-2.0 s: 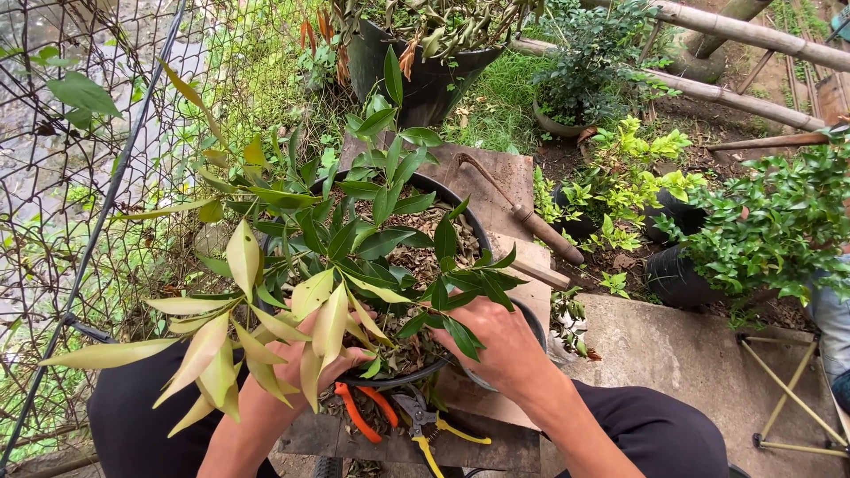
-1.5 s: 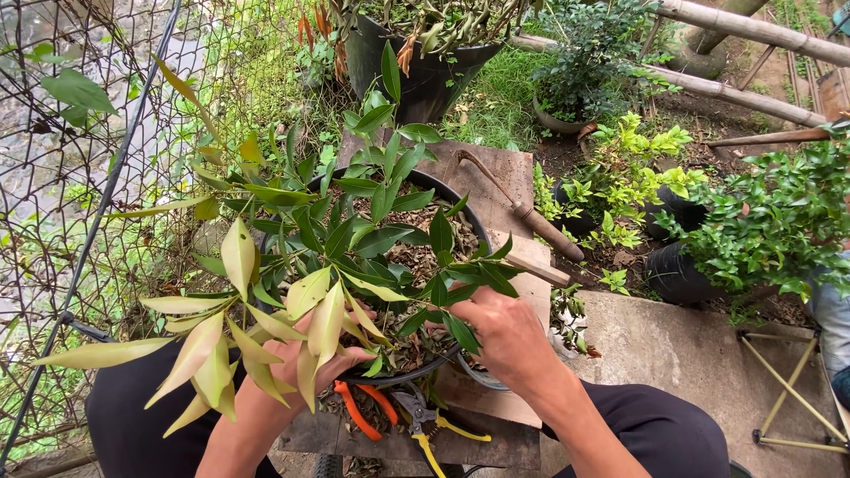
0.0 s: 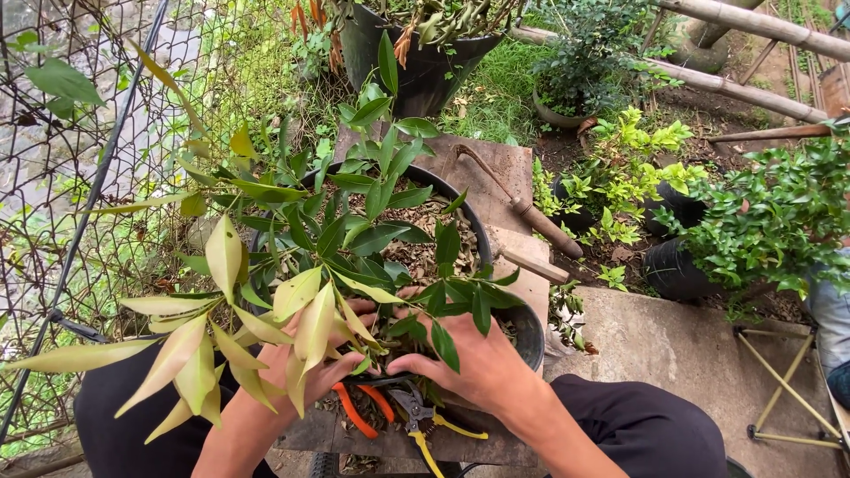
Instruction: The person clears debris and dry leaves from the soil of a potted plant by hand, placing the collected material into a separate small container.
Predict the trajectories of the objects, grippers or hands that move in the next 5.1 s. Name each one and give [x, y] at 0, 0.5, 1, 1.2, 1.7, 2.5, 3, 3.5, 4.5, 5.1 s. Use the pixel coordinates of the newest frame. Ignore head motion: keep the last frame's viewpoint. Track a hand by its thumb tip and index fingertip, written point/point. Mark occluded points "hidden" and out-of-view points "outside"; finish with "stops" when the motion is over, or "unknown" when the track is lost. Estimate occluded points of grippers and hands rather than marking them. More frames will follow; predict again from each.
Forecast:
left hand: [364, 355]/[369, 310] [360, 352]/[348, 290] [268, 326]/[307, 309] [311, 343]/[334, 302] [316, 330]/[335, 300] [299, 324]/[333, 300] [349, 345]/[357, 302] [359, 346]/[344, 306] [303, 302]/[339, 306] [356, 346]/[362, 320]
right hand: [390, 370]/[403, 315] [383, 337]/[404, 310] [416, 350]/[420, 321] [407, 344]/[397, 307] [409, 348]/[404, 309] [419, 338]/[428, 313] [405, 340]/[408, 320] [402, 351]/[407, 317] [406, 346]/[397, 339] [417, 337]/[415, 329]

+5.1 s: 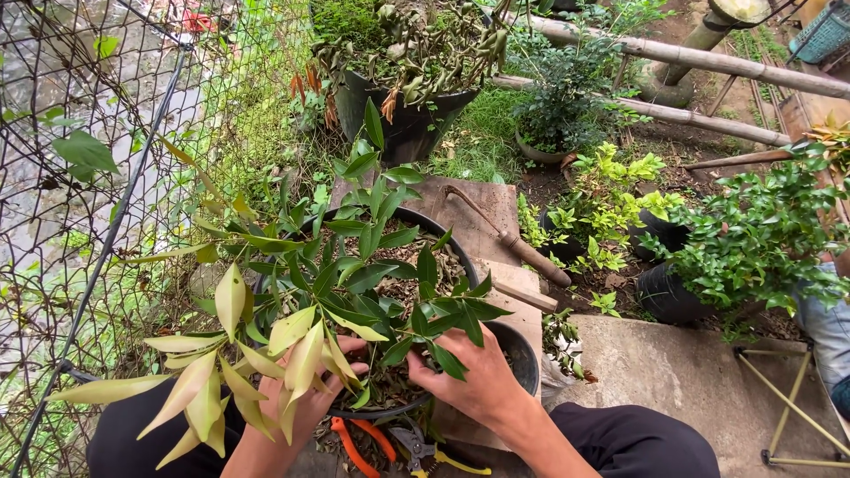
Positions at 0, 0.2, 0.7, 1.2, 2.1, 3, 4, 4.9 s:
left hand: [356, 372]/[361, 347] [355, 380]/[355, 343] [361, 378]/[375, 342] [365, 381]/[373, 347] [351, 378]/[329, 340] [346, 381]/[353, 343] [212, 343]/[222, 341] [249, 281]/[252, 275]
right hand: [412, 357]/[409, 349] [430, 364]/[416, 360] [409, 380]/[415, 357] [493, 362]/[495, 358] [376, 392]/[400, 353] [393, 380]/[385, 339] [385, 378]/[408, 380] [395, 393]/[343, 385]

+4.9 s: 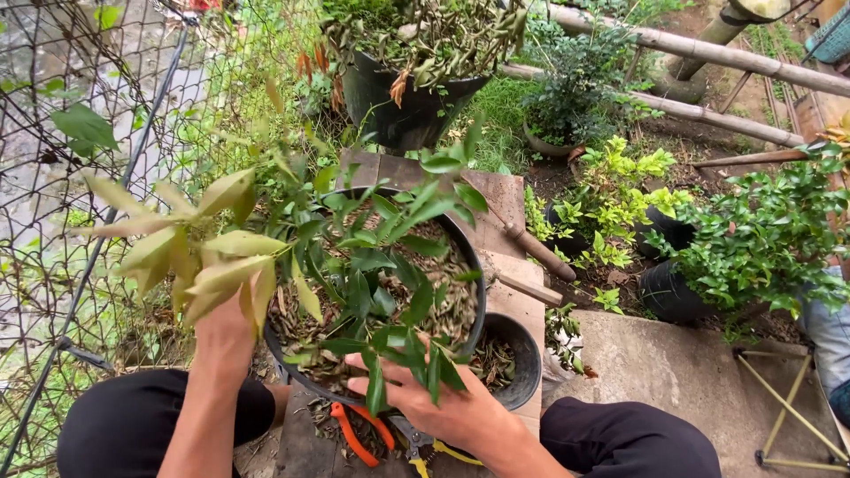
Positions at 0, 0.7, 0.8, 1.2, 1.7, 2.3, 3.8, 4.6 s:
left hand: [257, 270]/[259, 263] [456, 469]/[433, 467] [467, 456]/[457, 433] [398, 382]/[366, 323] [397, 376]/[364, 341] [393, 374]/[383, 340] [385, 364]/[385, 335] [372, 369]/[384, 337]
right hand: [404, 388]/[353, 379] [430, 359]/[404, 343] [420, 348]/[420, 326] [403, 359]/[407, 310] [406, 358]/[404, 318] [419, 359]/[408, 332] [417, 352]/[413, 333] [445, 336]/[443, 322]

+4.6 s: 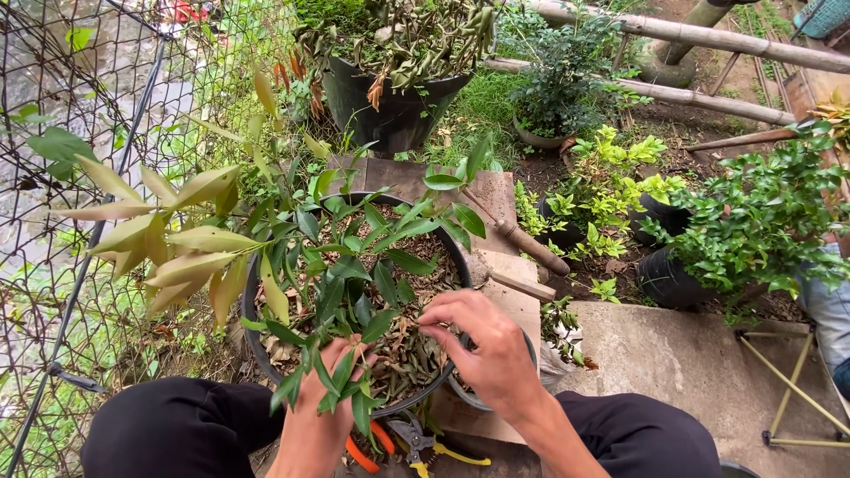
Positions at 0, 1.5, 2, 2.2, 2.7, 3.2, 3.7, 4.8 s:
left hand: [357, 373]/[368, 339] [347, 381]/[347, 346] [350, 383]/[355, 337] [350, 383]/[351, 333] [339, 383]/[352, 355] [352, 368]/[354, 340] [360, 373]/[358, 343] [355, 374]/[349, 335]
right hand: [423, 335]/[420, 323] [393, 360]/[390, 319] [411, 364]/[380, 341] [394, 366]/[395, 320] [385, 356]/[383, 328] [406, 360]/[383, 333] [403, 346]/[405, 333] [421, 344]/[414, 337]

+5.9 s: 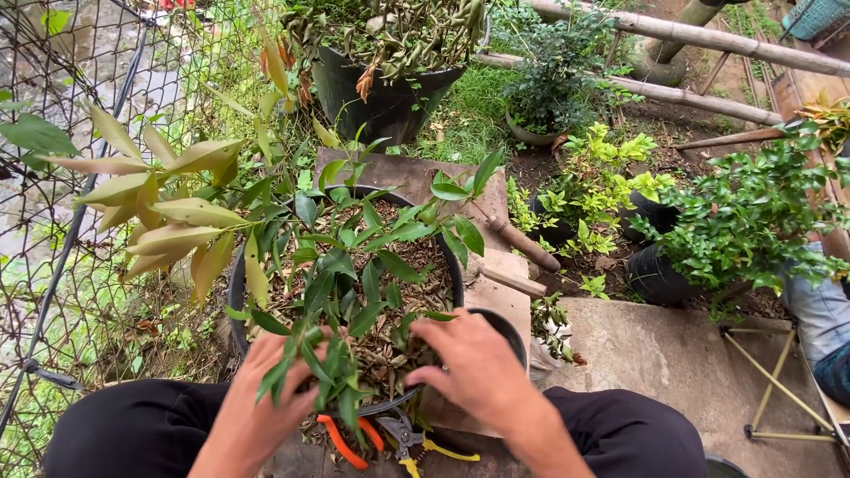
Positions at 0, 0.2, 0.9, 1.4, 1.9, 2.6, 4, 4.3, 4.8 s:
left hand: [328, 379]/[340, 338] [312, 388]/[310, 345] [317, 379]/[319, 340] [316, 380]/[313, 337] [327, 387]/[325, 354] [327, 378]/[336, 343] [334, 387]/[333, 354] [352, 382]/[350, 348] [355, 389]/[352, 343]
right hand: [408, 379]/[408, 329] [381, 356]/[381, 324] [351, 369]/[355, 323] [354, 370]/[383, 342] [350, 364]/[360, 323] [372, 360]/[369, 336] [373, 354]/[374, 332] [374, 361]/[371, 340] [372, 360]/[377, 342]

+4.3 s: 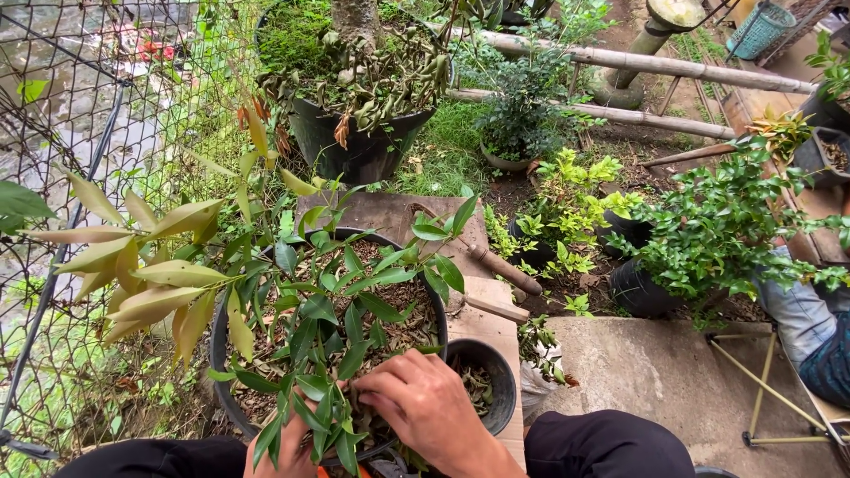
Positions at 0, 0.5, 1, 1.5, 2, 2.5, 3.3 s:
left hand: [345, 423]/[341, 388] [348, 430]/[342, 383] [383, 438]/[369, 371] [359, 423]/[345, 361] [361, 432]/[341, 372] [355, 427]/[332, 372] [346, 410]/[340, 364]
right hand: [365, 400]/[361, 379] [363, 399]/[367, 380] [432, 377]/[428, 370] [443, 382]/[445, 370] [384, 386]/[390, 358] [378, 380]/[380, 366] [361, 401]/[360, 372]

